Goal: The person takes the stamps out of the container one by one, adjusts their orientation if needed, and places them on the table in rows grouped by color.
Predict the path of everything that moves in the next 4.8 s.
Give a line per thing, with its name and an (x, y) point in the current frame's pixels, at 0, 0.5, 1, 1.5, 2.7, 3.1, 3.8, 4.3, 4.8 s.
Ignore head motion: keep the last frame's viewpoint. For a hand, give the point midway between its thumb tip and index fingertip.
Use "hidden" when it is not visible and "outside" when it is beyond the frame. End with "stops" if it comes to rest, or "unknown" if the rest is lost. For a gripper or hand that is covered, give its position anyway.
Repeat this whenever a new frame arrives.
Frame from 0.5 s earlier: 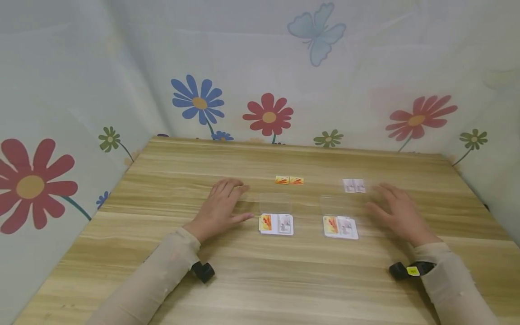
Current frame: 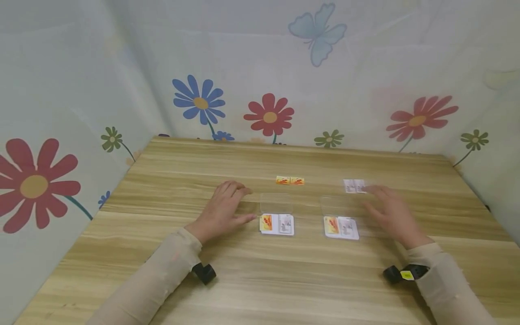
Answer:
left hand: (249, 204) (251, 207) (255, 213) (257, 219) (260, 224) stops
right hand: (356, 196) (343, 198) (331, 202) (316, 206) (283, 215) (274, 216) (265, 217) (260, 219) (260, 220)

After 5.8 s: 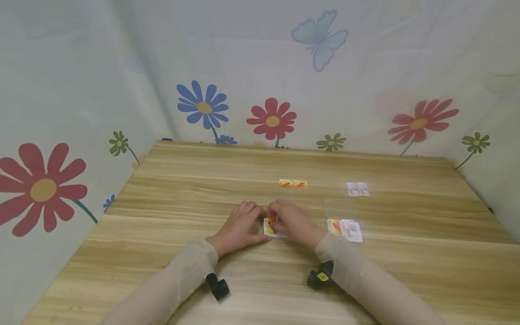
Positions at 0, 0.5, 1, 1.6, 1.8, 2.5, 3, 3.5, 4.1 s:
yellow and red stamp: (270, 226) (271, 226) (275, 220) (281, 199) (284, 193) (297, 175) (308, 170) (315, 175) (316, 182)
right hand: (265, 219) (265, 219) (270, 214) (280, 194) (283, 190) (298, 171) (308, 169) (314, 173) (316, 180)

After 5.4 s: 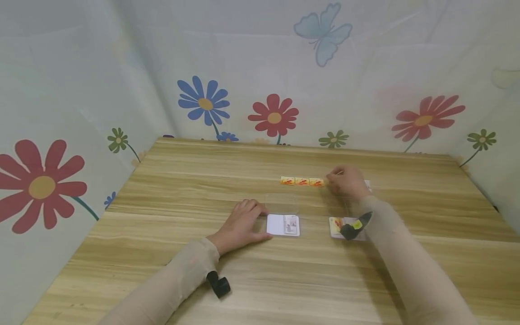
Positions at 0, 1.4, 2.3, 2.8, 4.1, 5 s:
right hand: (322, 177) (309, 189) (294, 209) (290, 215) stops

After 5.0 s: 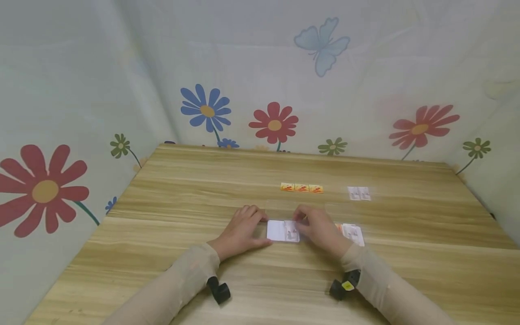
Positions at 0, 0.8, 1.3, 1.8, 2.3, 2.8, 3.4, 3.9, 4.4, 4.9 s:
pale purple stamp: (292, 230) (297, 221) (306, 211) (321, 195) (331, 187) (341, 183) (353, 184) (363, 187) (369, 188) (375, 189)
right hand: (288, 221) (295, 211) (305, 200) (319, 186) (329, 178) (337, 174) (348, 174) (357, 177) (363, 178) (368, 179)

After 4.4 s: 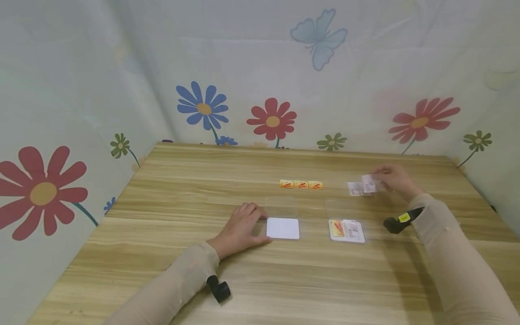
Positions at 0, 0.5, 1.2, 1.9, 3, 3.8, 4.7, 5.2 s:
left hand: (264, 227) (264, 227) (264, 227) (265, 227) (275, 223) (295, 220) (317, 225) (321, 226)
right hand: (363, 174) (368, 175) (370, 180) (372, 180) (373, 177) (359, 191) (342, 213) (335, 217)

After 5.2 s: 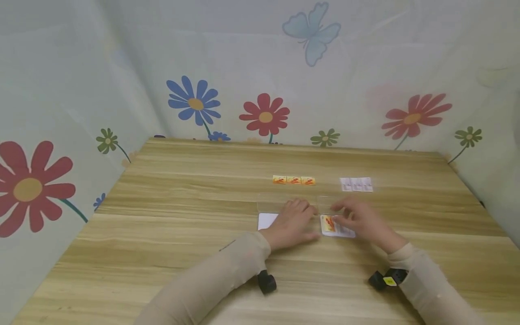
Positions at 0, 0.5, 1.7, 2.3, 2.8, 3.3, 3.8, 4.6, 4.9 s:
yellow and red stamp: (327, 223) (327, 223) (326, 224) (328, 225) (332, 223) (333, 221) (335, 214) (335, 193) (334, 188)
right hand: (326, 213) (322, 217) (321, 220) (322, 217) (324, 215) (327, 214) (332, 209) (334, 191) (332, 184)

